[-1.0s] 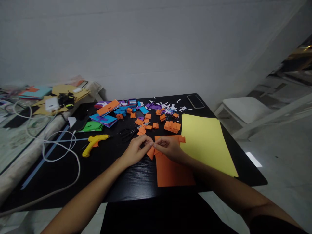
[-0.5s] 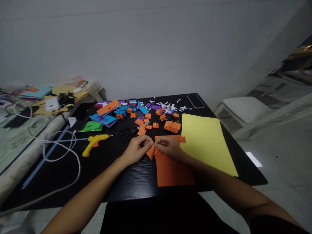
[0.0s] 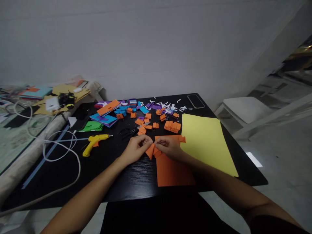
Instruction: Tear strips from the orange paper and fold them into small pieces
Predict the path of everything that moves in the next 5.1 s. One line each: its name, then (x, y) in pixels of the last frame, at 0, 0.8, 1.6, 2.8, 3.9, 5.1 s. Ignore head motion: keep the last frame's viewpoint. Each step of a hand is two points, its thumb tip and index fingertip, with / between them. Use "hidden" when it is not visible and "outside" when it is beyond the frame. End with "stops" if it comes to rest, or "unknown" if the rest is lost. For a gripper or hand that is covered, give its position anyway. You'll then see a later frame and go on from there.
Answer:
creased orange paper cutout: (153, 151) (152, 151) (153, 149) (154, 143) stops
left hand: (152, 142)/(152, 144) (151, 143)/(151, 145) (153, 144)/(154, 142) (150, 141)/(151, 136) (148, 148)/(154, 144) (150, 143)/(148, 141)
right hand: (154, 145)/(154, 147) (153, 146)/(155, 145) (155, 143)/(156, 145) (157, 142)/(154, 135) (155, 147)/(157, 141) (154, 147)/(152, 145)

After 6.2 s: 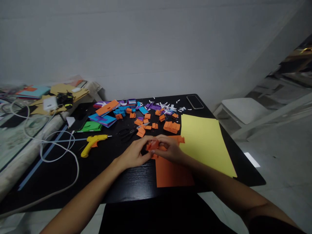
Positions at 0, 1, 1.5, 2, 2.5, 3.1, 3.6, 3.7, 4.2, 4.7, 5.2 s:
creased orange paper cutout: (154, 148) (152, 154) (152, 154) (151, 152) (152, 150) (153, 148) (153, 145) stops
left hand: (152, 152)/(155, 142) (154, 153)/(155, 150) (155, 155)/(154, 151) (154, 153)/(155, 150) (154, 149)/(152, 149) (153, 149)/(154, 146) (152, 143)/(149, 145) (152, 143)/(148, 144) (152, 142)/(145, 143) (151, 142)/(147, 132) (150, 140)/(150, 137)

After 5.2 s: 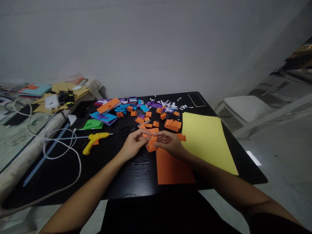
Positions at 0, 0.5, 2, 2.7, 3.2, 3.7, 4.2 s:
right hand: (153, 145)/(154, 136) (154, 140)/(154, 136) (159, 137)/(158, 133) (154, 140)/(156, 135) stops

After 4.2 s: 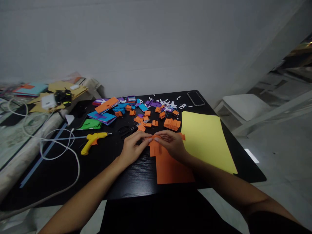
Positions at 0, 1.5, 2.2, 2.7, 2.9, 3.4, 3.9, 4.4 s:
left hand: (151, 140)/(152, 137) (155, 142)/(154, 144) (153, 140)/(154, 140) (152, 140)/(154, 141) (152, 140)/(154, 140) (151, 140)/(154, 140) stops

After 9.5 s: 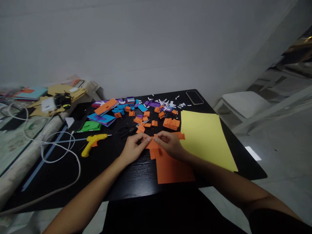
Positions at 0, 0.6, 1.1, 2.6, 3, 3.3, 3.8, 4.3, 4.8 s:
creased orange paper cutout: (154, 146) (152, 145) (152, 145) (155, 144) (156, 143) (153, 139) (153, 138) (150, 133) (150, 133)
left hand: (150, 138)/(151, 141) (149, 137)/(148, 143) (149, 137)/(147, 142) (147, 137)/(149, 134) (154, 146)/(154, 136) (150, 140)/(150, 135) (147, 134)/(149, 136) (146, 135)/(145, 142) (148, 136)/(147, 142)
right hand: (153, 139)/(154, 140) (152, 141)/(154, 138) (152, 143)/(153, 136) (154, 137)/(156, 137) (155, 134)/(156, 134) (156, 135)/(153, 133) (153, 143)/(154, 132) (154, 139)/(154, 135) (153, 139)/(155, 137)

